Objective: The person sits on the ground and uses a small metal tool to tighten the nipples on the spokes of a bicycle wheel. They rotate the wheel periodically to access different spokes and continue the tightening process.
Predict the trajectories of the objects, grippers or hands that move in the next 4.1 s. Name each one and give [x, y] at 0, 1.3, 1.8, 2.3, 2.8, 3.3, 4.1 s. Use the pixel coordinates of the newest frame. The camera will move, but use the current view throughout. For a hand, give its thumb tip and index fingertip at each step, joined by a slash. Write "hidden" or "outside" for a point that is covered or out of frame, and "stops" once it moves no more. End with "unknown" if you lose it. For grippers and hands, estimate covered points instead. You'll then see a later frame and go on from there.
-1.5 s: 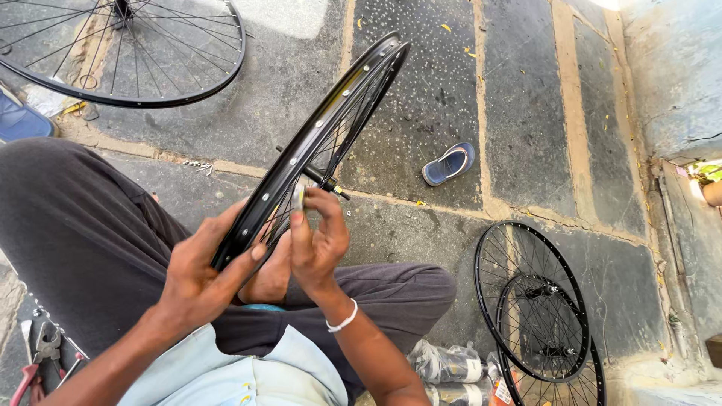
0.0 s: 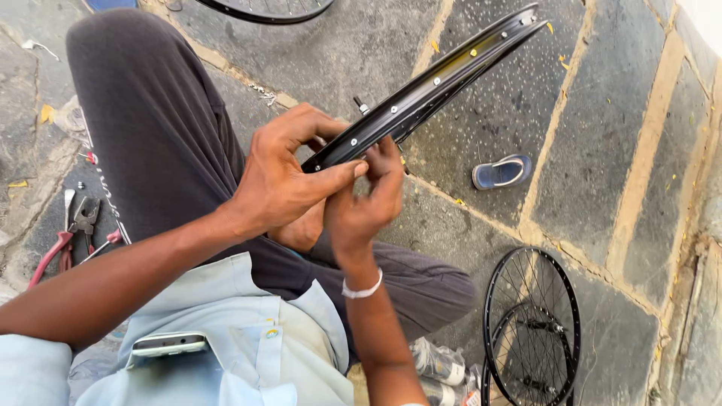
black spoked bicycle wheel: [389, 122] [392, 134] [388, 136] [389, 134] [386, 132] [387, 132] [396, 144]
left hand: [357, 171]/[353, 128] [358, 175]/[360, 114] [362, 177]/[371, 131] [368, 176]/[365, 126] [365, 163]/[358, 118] [371, 177]/[364, 137] [366, 192]/[380, 125]
right hand: [347, 153]/[367, 147] [363, 147]/[375, 128] [347, 158]/[366, 152] [354, 146]/[384, 134] [355, 140]/[383, 129] [367, 157]/[377, 123] [376, 166]/[389, 151]

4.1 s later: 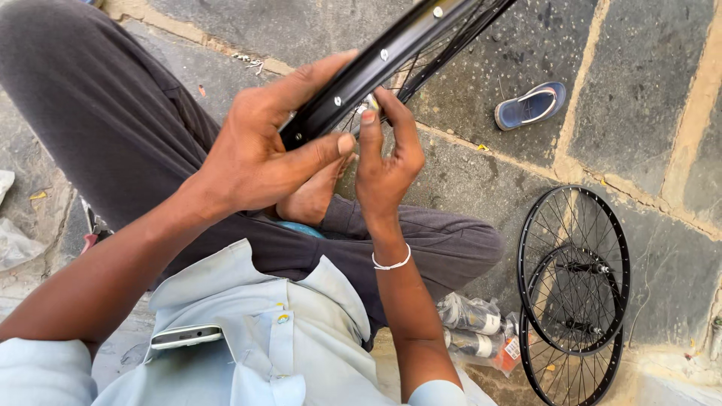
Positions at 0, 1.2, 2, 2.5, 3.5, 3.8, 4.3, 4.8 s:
black spoked bicycle wheel: [372, 81] [369, 76] [358, 71] [366, 76] [371, 75] [376, 79] [381, 76] [376, 67]
small metal spoke wrench: [368, 105] hidden hidden hidden [375, 99] [370, 108] [378, 98] [385, 89]
left hand: [345, 147]/[348, 60] [348, 129]/[323, 61] [349, 126]/[339, 75] [359, 132]/[334, 84] [358, 122]/[333, 57] [354, 130]/[340, 80] [356, 130]/[357, 67] [365, 120]/[332, 78]
right hand: [364, 113]/[379, 92] [321, 81]/[351, 52] [336, 119]/[374, 89] [367, 119]/[370, 70] [380, 104]/[380, 64] [345, 119]/[364, 69] [336, 113]/[366, 81] [359, 105]/[368, 50]

